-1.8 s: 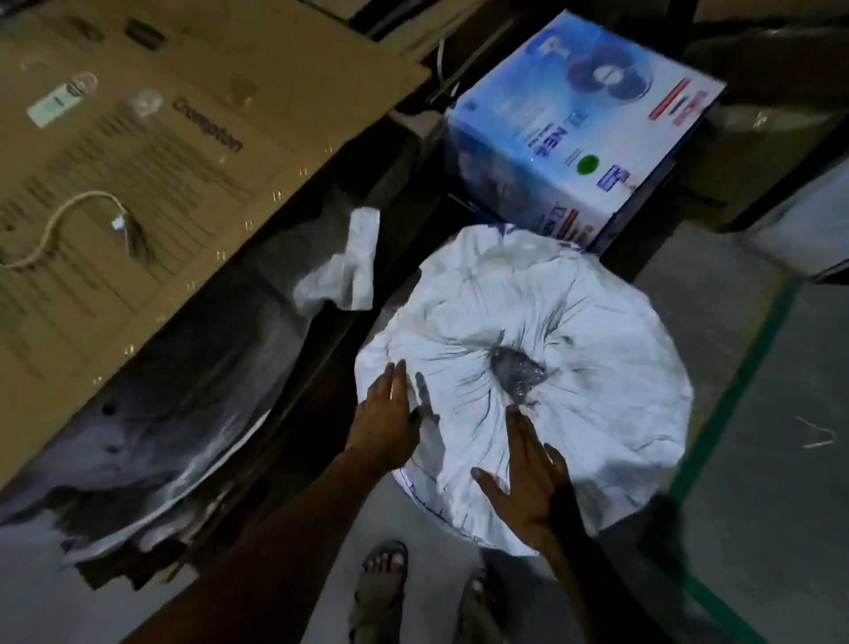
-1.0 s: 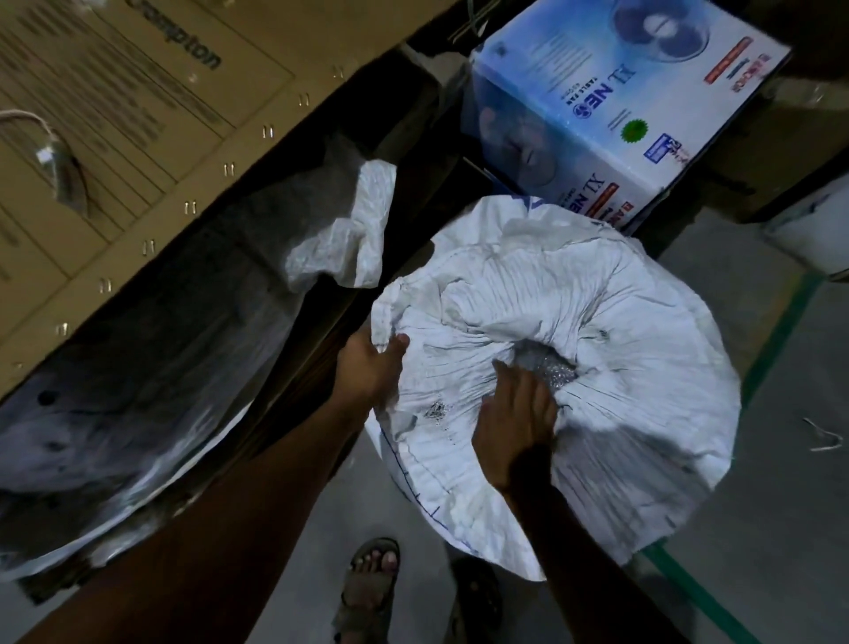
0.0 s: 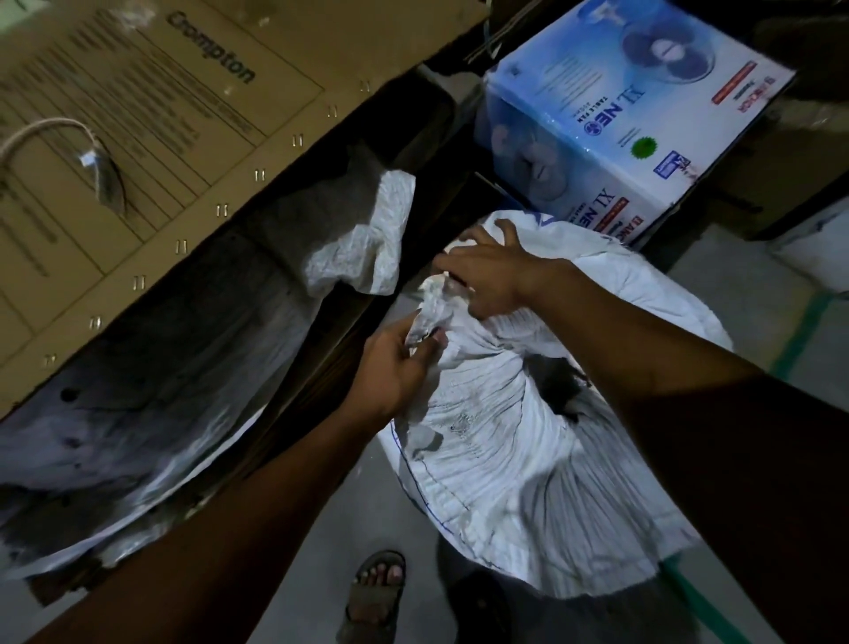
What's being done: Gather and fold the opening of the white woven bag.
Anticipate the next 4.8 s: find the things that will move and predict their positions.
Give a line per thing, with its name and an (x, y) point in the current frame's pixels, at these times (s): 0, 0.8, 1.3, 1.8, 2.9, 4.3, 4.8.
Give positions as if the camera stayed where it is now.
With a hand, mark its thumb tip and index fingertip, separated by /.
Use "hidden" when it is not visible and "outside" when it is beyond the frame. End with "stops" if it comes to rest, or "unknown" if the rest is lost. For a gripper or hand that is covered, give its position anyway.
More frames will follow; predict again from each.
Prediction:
white woven bag: (544, 405) (592, 426) (615, 438) (626, 414) (628, 441) (615, 424) (615, 447)
left hand: (441, 330)/(446, 333) (547, 235)/(587, 217) (621, 222)/(590, 160) (581, 64)/(571, 65) (684, 213)/(687, 199) (672, 181)/(683, 142) (710, 328)/(735, 294)
right hand: (472, 304)/(437, 269) (580, 175)/(575, 190) (648, 219)/(607, 224) (727, 226)/(766, 170) (743, 71)/(702, 126) (777, 261)/(781, 220) (697, 230)/(740, 184)

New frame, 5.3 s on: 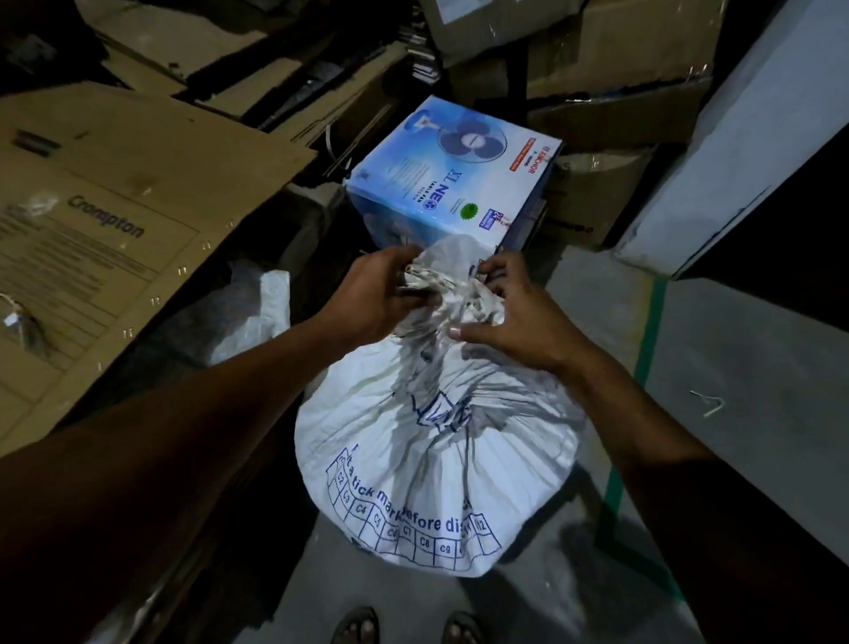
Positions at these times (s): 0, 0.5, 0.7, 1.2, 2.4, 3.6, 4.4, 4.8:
left hand: (442, 303)/(436, 269) (423, 287)/(411, 266) (424, 294)/(417, 265) (451, 357)/(447, 325) (435, 361)/(440, 329) (450, 358)/(437, 320) (472, 345)/(455, 303) (480, 318)/(421, 283)
right hand: (446, 338)/(481, 275) (483, 312)/(513, 329) (483, 305)/(510, 315) (469, 291)/(459, 280) (504, 295)/(510, 294) (513, 334)/(517, 324) (496, 298)/(477, 297) (397, 372)/(471, 320)

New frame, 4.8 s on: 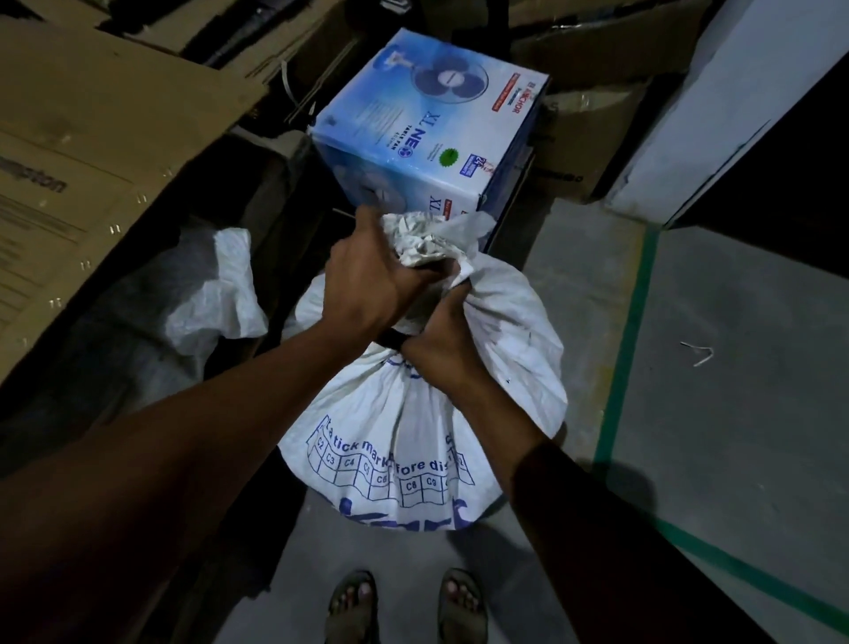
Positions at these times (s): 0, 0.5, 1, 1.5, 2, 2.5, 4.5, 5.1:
white woven bag: (424, 385) (405, 380) (392, 393) (399, 422) (401, 472) (402, 527) (438, 480) (435, 467)
left hand: (460, 264)/(391, 227) (394, 282)/(398, 251) (415, 294)/(462, 272) (456, 284)/(428, 245) (432, 330)/(466, 248) (439, 302)/(423, 268) unknown
right hand: (369, 331)/(452, 270) (412, 299)/(413, 267) (420, 313)/(410, 293) (387, 306)/(444, 289) (412, 297)/(413, 283) (386, 313)/(411, 271) (397, 338)/(435, 310) (403, 332)/(418, 305)

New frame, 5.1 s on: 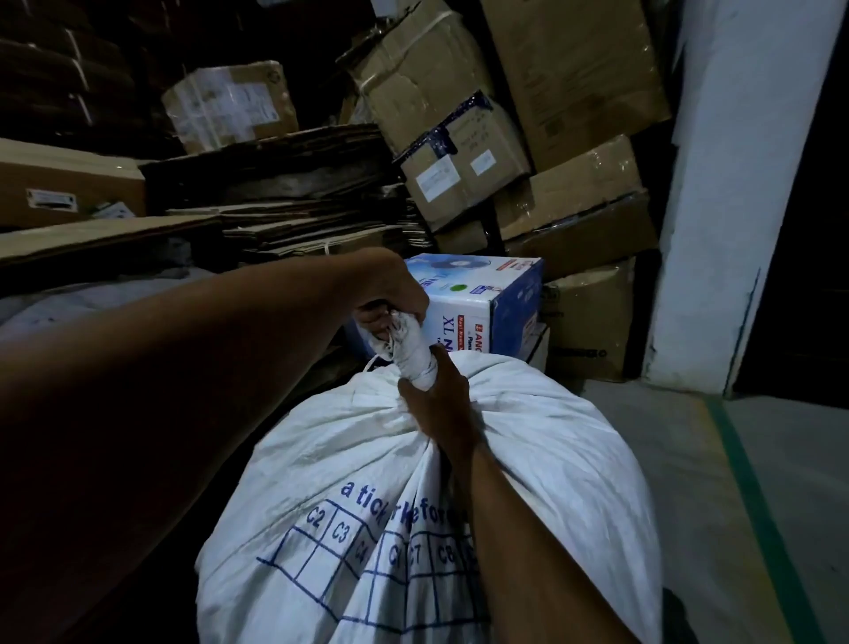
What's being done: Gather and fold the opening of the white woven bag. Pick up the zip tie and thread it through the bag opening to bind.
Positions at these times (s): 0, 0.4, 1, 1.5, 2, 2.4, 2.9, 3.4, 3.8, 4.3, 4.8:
white woven bag: (427, 498) (429, 493) (430, 485) (405, 445) stops
white tie strip: hidden hidden outside outside outside outside (130, 203) (222, 221) (287, 215) (347, 218) (491, 297)
left hand: (410, 330)/(392, 333) (431, 297)/(395, 305) (380, 258)/(375, 257) (287, 268)/(309, 262) (76, 244)/(67, 231) outside outside (102, 203)/(130, 175) (230, 234)/(214, 209) (297, 209)/(304, 201) (460, 318)/(447, 326)
right hand: (400, 382)/(420, 354) (375, 329)/(427, 306) (385, 320)/(449, 262) (322, 331)/(323, 296) (179, 258)/(197, 220) (39, 265)/(54, 223) (44, 250)/(44, 185) (140, 200)/(143, 197) (255, 186)/(282, 174) (345, 204)/(361, 215) (518, 316)/(519, 295)

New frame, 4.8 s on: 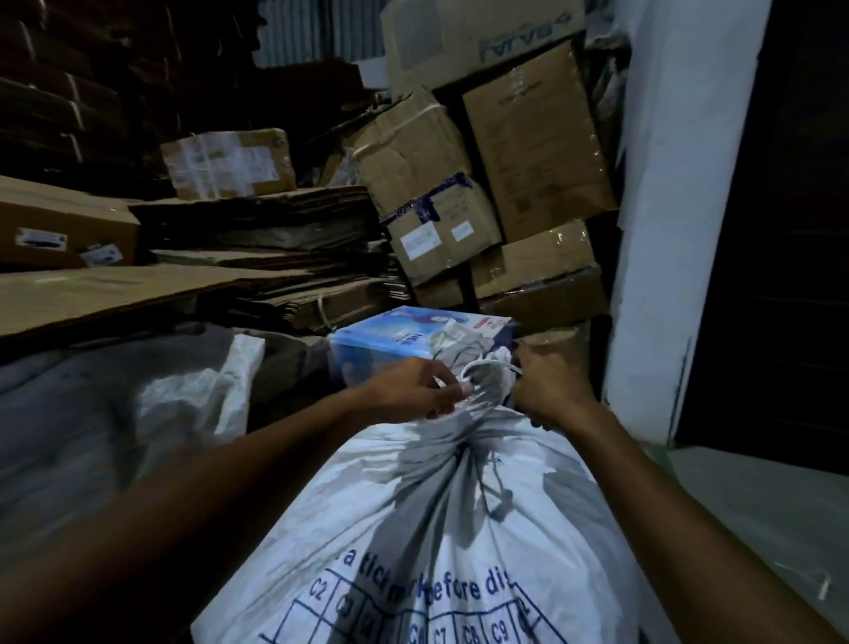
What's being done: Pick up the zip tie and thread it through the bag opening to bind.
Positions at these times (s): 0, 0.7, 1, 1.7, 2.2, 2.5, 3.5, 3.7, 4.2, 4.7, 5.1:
white woven bag: (438, 524) (438, 524) (453, 538) (436, 534) (421, 532) (420, 539) (444, 541) (449, 541) (447, 543) (440, 549) (447, 552)
white tie strip: (486, 365) (502, 419) (503, 410) (512, 412) (557, 434) (567, 412) (542, 405) (550, 410) (418, 414) (432, 420) (456, 444)
left hand: (470, 389)/(456, 393) (484, 424)/(494, 420) (484, 412)/(455, 349) (437, 397)/(408, 375) (442, 402)/(430, 373) (441, 408)/(420, 390) (409, 394)/(405, 412) (393, 407)/(397, 408) (382, 414)/(389, 413) (439, 441)/(404, 420) (437, 434)/(409, 413)
right hand: (512, 386)/(512, 367) (524, 436)/(511, 436) (529, 426)/(527, 432) (537, 420)/(531, 423) (461, 403)/(466, 383) (473, 428)/(469, 416) (428, 393)/(445, 392) (434, 394)/(452, 403) (440, 397)/(453, 403) (432, 411)/(450, 412) (482, 471)/(464, 433)

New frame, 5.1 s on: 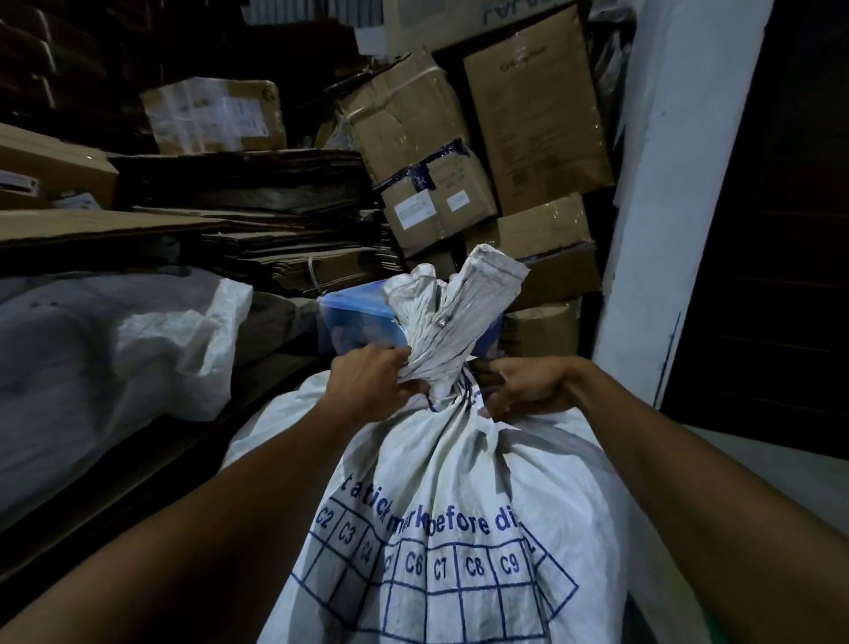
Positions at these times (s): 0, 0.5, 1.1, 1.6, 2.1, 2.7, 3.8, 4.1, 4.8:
white woven bag: (438, 498) (437, 501) (428, 499) (427, 500) (428, 505) (418, 505) (423, 517) stops
white tie strip: (448, 398) (446, 395) (431, 386) (420, 380) (428, 385) (438, 391) (472, 424) (478, 419) (478, 412)
left hand: (431, 381)/(402, 362) (429, 377)/(398, 362) (420, 369)/(397, 374) (394, 380)/(382, 381) (430, 411)/(430, 396) (403, 397)/(406, 406) (456, 419)/(455, 413) (460, 403)/(459, 404) (467, 393)/(458, 393)
right hand: (476, 416)/(458, 383) (477, 400)/(447, 382) (429, 342)/(450, 357) (439, 340)/(456, 344) (430, 348)/(449, 355) (429, 343)/(443, 349) (488, 443)/(468, 405) (503, 436)/(475, 415) (499, 435)/(489, 423)

